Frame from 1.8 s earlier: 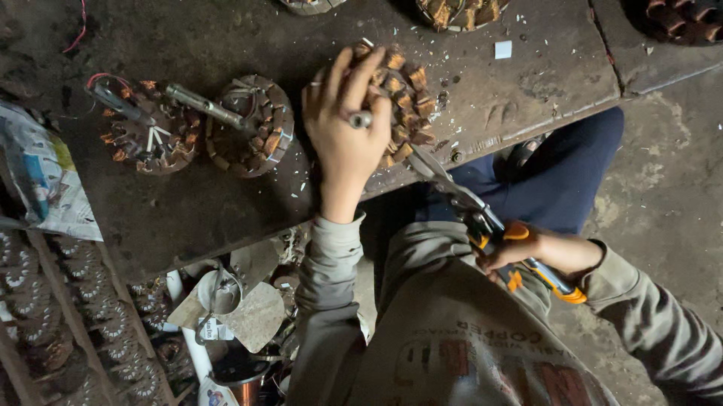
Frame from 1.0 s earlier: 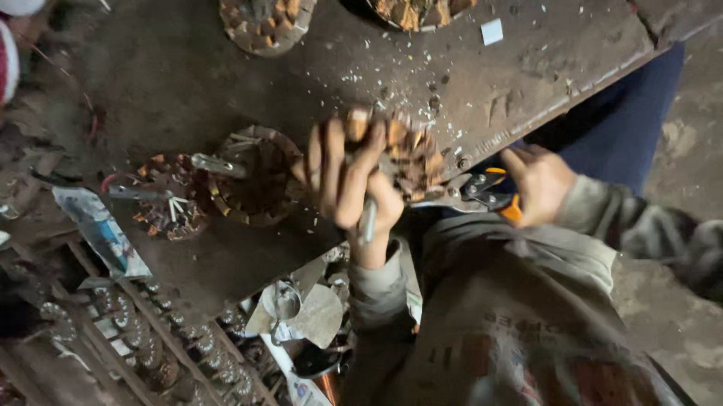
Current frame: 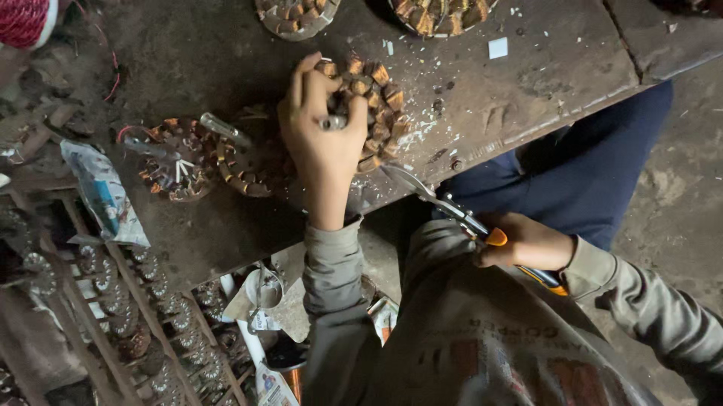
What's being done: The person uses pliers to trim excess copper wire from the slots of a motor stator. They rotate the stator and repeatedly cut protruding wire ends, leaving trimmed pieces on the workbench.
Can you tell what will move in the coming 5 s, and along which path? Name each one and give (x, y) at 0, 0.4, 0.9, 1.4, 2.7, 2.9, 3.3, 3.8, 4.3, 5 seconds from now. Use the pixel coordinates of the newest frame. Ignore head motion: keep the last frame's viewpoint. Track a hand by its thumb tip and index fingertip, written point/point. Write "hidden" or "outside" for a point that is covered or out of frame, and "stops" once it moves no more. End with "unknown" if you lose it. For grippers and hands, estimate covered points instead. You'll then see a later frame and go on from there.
orange-handled metal snips: (474, 227) (473, 225) (477, 222) (486, 207) (478, 192) (483, 194) (484, 220) (481, 224) (488, 202) (470, 206)
stator with ragged copper coils: (356, 115) (348, 118) (352, 115) (345, 142) (384, 131) (373, 120) (367, 118) (367, 115) (361, 153) (378, 152)
left hand: (347, 94)/(332, 91) (337, 100)/(318, 58) (338, 100)/(327, 60) (329, 143)/(322, 109) (363, 113)/(373, 78) (350, 97)/(353, 62) (354, 93)/(334, 64) (353, 98)/(344, 53) (340, 162)/(317, 124) (350, 151)/(341, 113)
right hand: (483, 262)/(484, 253) (481, 265)/(479, 259) (475, 263)/(472, 258) (501, 233)/(502, 189) (483, 200)/(497, 162) (496, 215)/(511, 160) (486, 253)/(478, 211) (477, 262)/(463, 241) (513, 231)/(520, 174) (483, 236)/(492, 185)

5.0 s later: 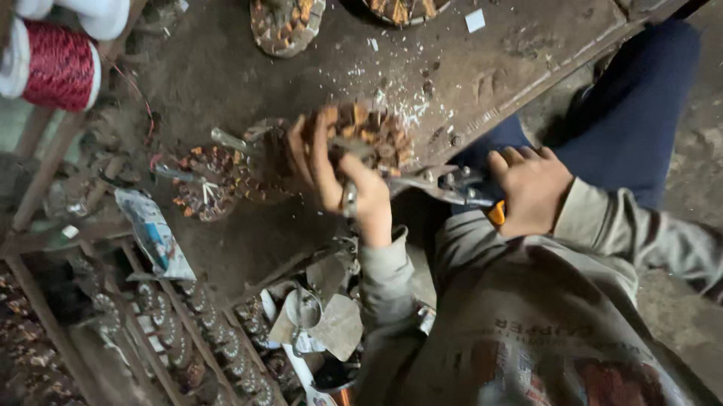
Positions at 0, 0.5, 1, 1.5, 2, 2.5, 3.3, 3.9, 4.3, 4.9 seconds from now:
orange-handled metal snips: (474, 189) (471, 162) (539, 189) (447, 222) (484, 180) (473, 206) (480, 187) (479, 179) (474, 194) (470, 210)
stator with ragged copper coils: (359, 147) (361, 127) (344, 150) (344, 150) (344, 150) (341, 130) (335, 133) (332, 132) (338, 130) (344, 132)
left hand: (336, 151)/(319, 117) (334, 118)/(326, 80) (351, 200)/(319, 198) (492, 217)/(467, 191) (439, 223)/(415, 200) (344, 117)/(328, 109) (347, 128)/(329, 117) (343, 131)/(328, 122) (341, 131)/(332, 132) (354, 127)/(338, 129)
right hand: (493, 217)/(492, 165) (484, 171)/(480, 126) (528, 211)/(538, 165) (473, 233)/(471, 189) (487, 233)/(486, 209) (491, 250)/(489, 231) (505, 224)/(507, 234) (501, 223)/(504, 216) (499, 237)/(488, 221) (494, 257)/(484, 243)

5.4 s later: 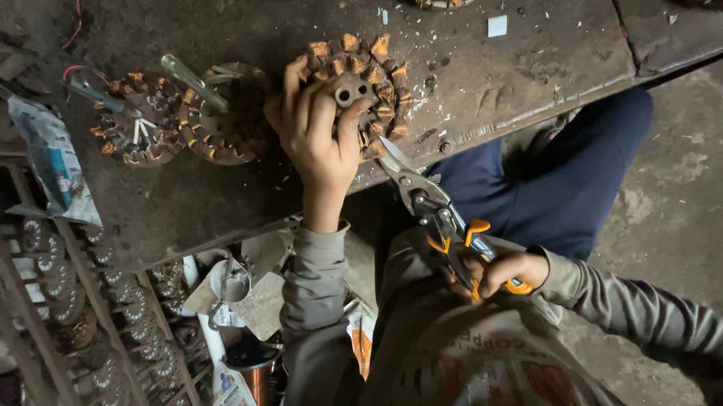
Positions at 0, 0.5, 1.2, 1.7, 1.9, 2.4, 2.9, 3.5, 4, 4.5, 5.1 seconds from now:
orange-handled metal snips: (445, 226) (430, 227) (412, 226) (415, 212) (432, 206) (437, 196) (445, 195) (461, 199) (470, 224) (509, 177) (472, 213)
stator with ragged copper coils: (355, 95) (355, 95) (350, 89) (344, 75) (337, 72) (360, 66) outside outside stops
stator with short copper coils: (227, 113) (227, 113) (227, 113) (227, 113) (227, 113) (227, 113) (227, 113) (227, 113) (227, 113) (227, 113) (258, 103)
left hand: (366, 95)/(346, 92) (351, 96)/(346, 94) (353, 93)/(344, 92) (331, 73)/(324, 62) (317, 70)/(305, 42) (364, 72)/(344, 60) outside (500, 240)/(462, 191) (510, 254)/(494, 218) (384, 221)/(348, 181) (258, 143)/(242, 121)
right hand: (489, 294)/(453, 279) (455, 291)/(437, 275) (426, 291)/(415, 272) (435, 272)/(403, 245) (449, 275)/(415, 254) (449, 267)/(414, 239) (458, 269)/(413, 233) (465, 239)/(451, 211) (474, 237)/(471, 201) (470, 217)/(476, 204) (461, 231)/(472, 217)

